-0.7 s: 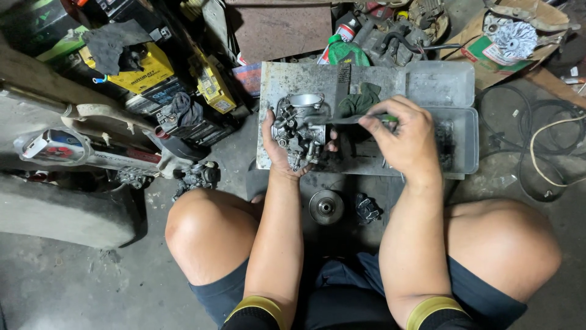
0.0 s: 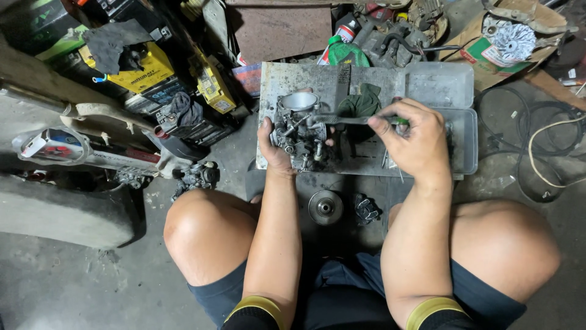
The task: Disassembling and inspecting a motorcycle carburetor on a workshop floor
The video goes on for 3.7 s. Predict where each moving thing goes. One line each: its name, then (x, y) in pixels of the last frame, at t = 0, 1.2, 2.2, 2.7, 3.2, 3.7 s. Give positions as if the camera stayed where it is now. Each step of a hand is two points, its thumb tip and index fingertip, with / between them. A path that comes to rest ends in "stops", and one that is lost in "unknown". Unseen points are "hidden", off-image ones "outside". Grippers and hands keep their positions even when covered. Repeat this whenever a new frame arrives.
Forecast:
metal motorcycle carburetor: (301, 131) (310, 132) (317, 134) (314, 128) (315, 122) (319, 123)
green-handled wire brush: (363, 120) (374, 116) (369, 127) (376, 119) (369, 114) (363, 114)
left hand: (260, 105)/(294, 96) (284, 137)/(295, 88) (298, 140)/(295, 89) (304, 126)/(289, 89) (317, 117)/(281, 90) (320, 116)/(285, 90)
right hand: (367, 114)/(376, 120) (385, 109)/(386, 124) (380, 119)/(384, 130) (389, 112)/(394, 122) (382, 111)/(390, 116) (378, 106)/(385, 115)

